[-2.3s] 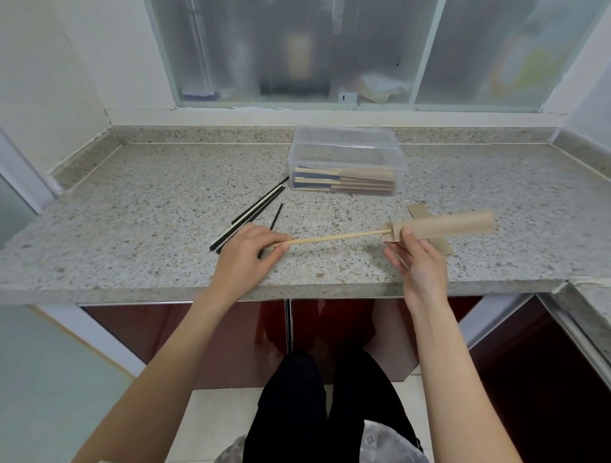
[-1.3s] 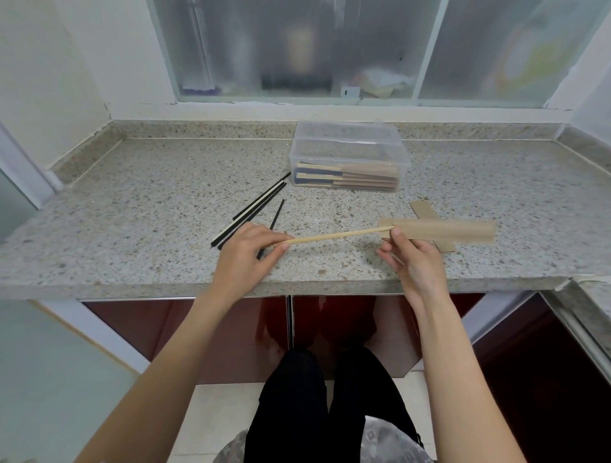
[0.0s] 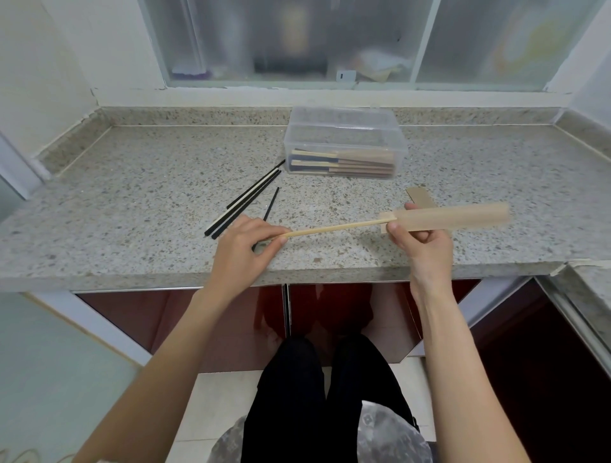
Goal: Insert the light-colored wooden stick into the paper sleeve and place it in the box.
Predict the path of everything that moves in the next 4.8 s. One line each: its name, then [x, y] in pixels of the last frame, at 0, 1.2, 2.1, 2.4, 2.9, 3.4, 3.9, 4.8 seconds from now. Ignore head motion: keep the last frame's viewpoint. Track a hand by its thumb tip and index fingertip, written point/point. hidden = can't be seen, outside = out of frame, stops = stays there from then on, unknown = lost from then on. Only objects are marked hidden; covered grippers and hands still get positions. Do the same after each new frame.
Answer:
light wooden chopstick: [327, 229] [334, 230] [340, 208] [434, 269] [423, 255] [421, 258] [345, 232] [290, 221]
brown paper sleeve: [447, 218] [438, 202] [310, 158] [300, 166] [297, 166] [289, 186] [248, 189] [247, 191]
left hand: [286, 236]/[289, 229] [294, 241]/[296, 237] [327, 187]/[333, 187] [319, 188]/[322, 190] [325, 190]/[322, 194] [331, 203]/[333, 202] [284, 198]/[286, 194] [278, 208]/[284, 206]
right hand: [390, 223]/[404, 205] [411, 215]/[402, 212] [343, 205]/[336, 200] [341, 203]/[343, 193] [341, 201]/[353, 197] [336, 210]/[347, 204] [370, 249]/[366, 241] [319, 242]/[317, 240]

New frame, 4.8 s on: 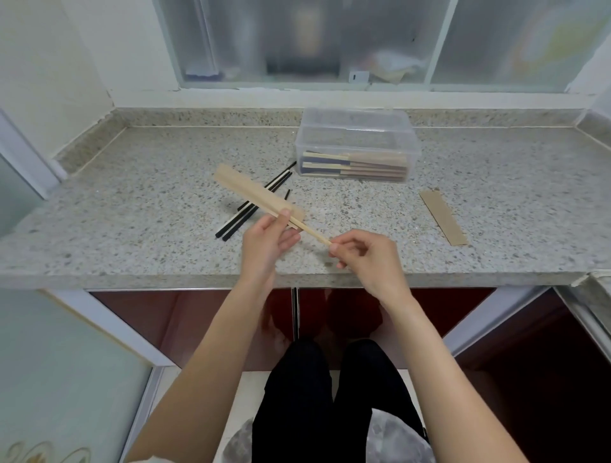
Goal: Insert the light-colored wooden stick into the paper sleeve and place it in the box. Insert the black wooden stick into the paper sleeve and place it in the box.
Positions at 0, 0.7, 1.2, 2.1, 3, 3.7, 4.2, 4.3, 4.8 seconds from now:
light wooden chopstick: [300, 224] [206, 230] [211, 223] [255, 218] [318, 205] [374, 131] [344, 156] stops
light wooden chopstick: [243, 214] [241, 214] [280, 180] [326, 213] [320, 200] [374, 128] [344, 154] stops
brown paper sleeve: [258, 194] [174, 196] [167, 202] [209, 207] [276, 195] [388, 133] [372, 156] stops
brown paper sleeve: [444, 217] [444, 217] [444, 217] [444, 217] [444, 217] [444, 217] [444, 217] [438, 217] [407, 218]
black chopstick: [287, 196] [287, 196] [287, 196] [287, 196] [287, 196] [287, 196] [287, 196] [287, 196] [284, 227]
left hand: [289, 211]/[294, 209] [191, 212]/[194, 212] [192, 210]/[196, 214] [238, 208]/[240, 209] [310, 198]/[311, 199] [374, 124]/[378, 125] [354, 128]/[359, 125] [338, 156]/[342, 153] [276, 234]/[283, 222]
right hand: [329, 246]/[327, 244] [246, 206]/[236, 208] [313, 176]/[315, 175] [359, 216]/[362, 212] [358, 223]/[381, 190] [407, 122]/[406, 105] [410, 152]/[406, 146] [427, 181]/[424, 174] [417, 227]/[413, 224]

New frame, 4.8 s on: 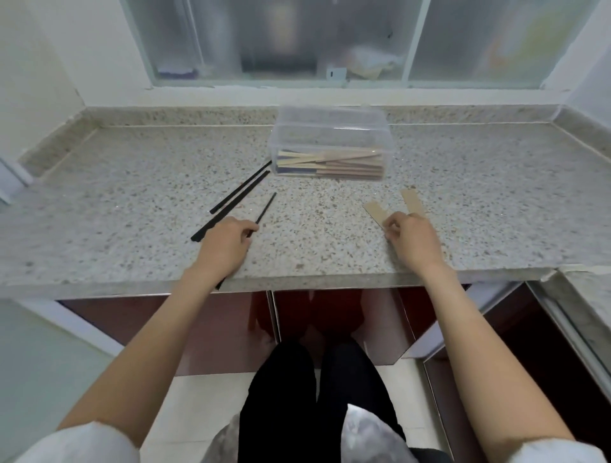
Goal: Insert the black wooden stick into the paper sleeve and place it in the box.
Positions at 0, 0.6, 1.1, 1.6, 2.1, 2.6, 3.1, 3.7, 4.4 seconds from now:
brown paper sleeve: [381, 218] [374, 220] [404, 217] [412, 212] [406, 214] [406, 212] [388, 209] [365, 224] [362, 222]
black chopstick: [253, 229] [266, 225] [287, 229] [285, 232] [283, 234] [280, 231] [280, 227] [311, 232] [313, 224]
left hand: [249, 237]/[256, 224] [257, 228]/[262, 225] [282, 232]/[292, 223] [280, 236]/[289, 227] [279, 238]/[288, 230] [277, 234]/[287, 227] [281, 230]/[289, 221] [308, 236]/[314, 228] [281, 226]/[288, 221]
right hand: [391, 227]/[388, 223] [380, 228]/[384, 229] [393, 228]/[389, 216] [403, 211]/[384, 199] [386, 211]/[369, 209] [366, 214]/[362, 210] [348, 215]/[350, 208] [338, 218]/[332, 217] [344, 214]/[333, 215]

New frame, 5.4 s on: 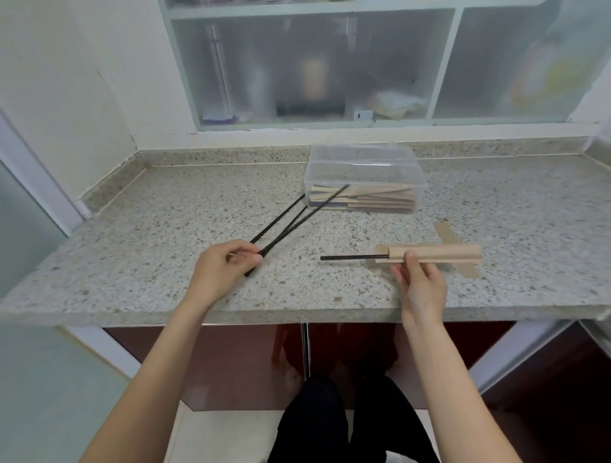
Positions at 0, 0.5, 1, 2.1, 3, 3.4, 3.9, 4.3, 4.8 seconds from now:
brown paper sleeve: [430, 254] [471, 249] [464, 248] [398, 186] [382, 196] stops
brown paper sleeve: [452, 241] [452, 241] [452, 241] hidden [436, 225] [413, 243] [394, 260] [393, 311] [487, 266]
black chopstick: [380, 257] [419, 260] [411, 262] [357, 185] hidden hidden hidden hidden hidden
black chopstick: [296, 226] [333, 256] [346, 263] [357, 180] hidden hidden hidden hidden hidden
black chopstick: [282, 235] [282, 235] [282, 235] hidden [292, 227] [307, 252] [331, 230] [330, 258] [360, 280]
left hand: [262, 257]/[262, 252] [289, 268]/[293, 261] [305, 270]/[308, 264] [324, 180]/[315, 174] [290, 236]/[286, 228] [293, 255]/[300, 251] [323, 227]/[330, 216] [323, 251]/[329, 242] [345, 268]/[353, 259]
right hand: [408, 252]/[404, 249] [451, 252]/[445, 247] [442, 253]/[436, 249] [434, 187]/[438, 182] [446, 245]/[442, 239] [419, 249]/[421, 247] [383, 267]/[400, 262] [392, 307]/[387, 298] [466, 255]/[460, 252]

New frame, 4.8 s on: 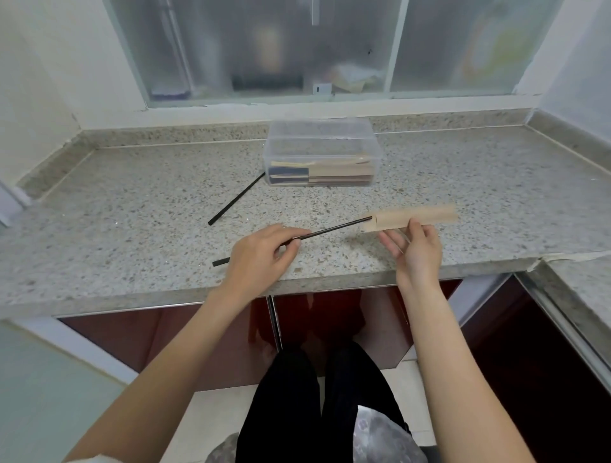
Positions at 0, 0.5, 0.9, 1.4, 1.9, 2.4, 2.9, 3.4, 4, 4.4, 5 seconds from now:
brown paper sleeve: [411, 218] [408, 219] [406, 217] [417, 215] [413, 219] [418, 217] [418, 225] [418, 227] [382, 232] [409, 226] [374, 226]
black chopstick: [297, 239] [301, 242] [299, 241] [298, 241] [300, 245] [299, 245] [304, 251] [300, 251] [312, 248] [338, 239] [329, 231]
left hand: [299, 236]/[308, 228] [305, 238]/[315, 232] [302, 238]/[312, 230] [299, 238]/[310, 230] [301, 243]/[311, 234] [299, 244]/[311, 234] [303, 249]/[314, 239] [300, 250]/[311, 239] [312, 249]/[311, 245] [294, 253]/[295, 243] [290, 239]/[289, 232]
right hand: [413, 219]/[408, 217] [402, 218]/[400, 211] [380, 222]/[378, 215] [379, 220]/[378, 215] [393, 220]/[384, 219] [383, 223]/[381, 219] [379, 228]/[374, 227] [375, 229]/[368, 229] [336, 242]/[333, 241] [368, 231]/[366, 231] [334, 230]/[331, 234]

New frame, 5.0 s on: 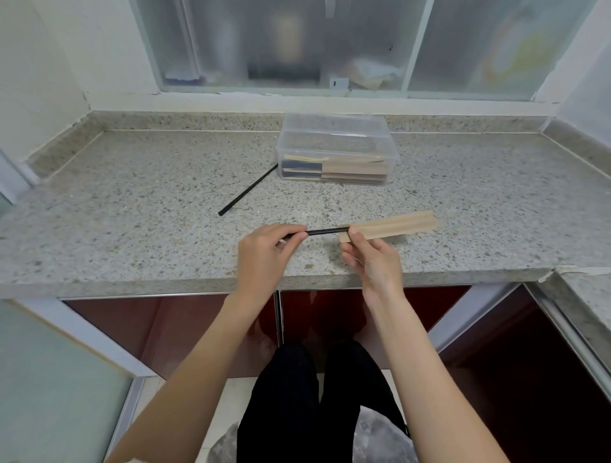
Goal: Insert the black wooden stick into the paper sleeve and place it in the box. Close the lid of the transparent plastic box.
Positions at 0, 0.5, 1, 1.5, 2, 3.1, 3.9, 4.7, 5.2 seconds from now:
brown paper sleeve: [390, 226] [391, 199] [388, 213] [431, 227] [424, 217] [364, 199] [351, 104] stops
black chopstick: [344, 229] [351, 221] [350, 223] [385, 222] [375, 221] [325, 201] [320, 156] hidden hidden
black chopstick: [248, 190] [248, 189] [254, 193] [312, 237] [337, 230] [325, 204] [320, 158] hidden hidden
transparent plastic box lid: [335, 127] [335, 127] [335, 127] [335, 127] [335, 127] [335, 127] [335, 127] [337, 134] [318, 136]
left hand: [304, 234]/[304, 227] [238, 200]/[231, 190] [221, 224]/[226, 214] [260, 248]/[271, 238] [274, 244]/[285, 232] [284, 194]/[279, 184] [288, 126]/[282, 122] [298, 139]/[298, 141] [275, 148]/[278, 143]
right hand: [349, 228]/[346, 232] [372, 211]/[359, 215] [375, 217]/[368, 214] [414, 225]/[406, 220] [402, 217]/[391, 215] [400, 202]/[400, 198] [390, 133]/[392, 129] [388, 135]/[380, 145] [360, 155]/[356, 140]

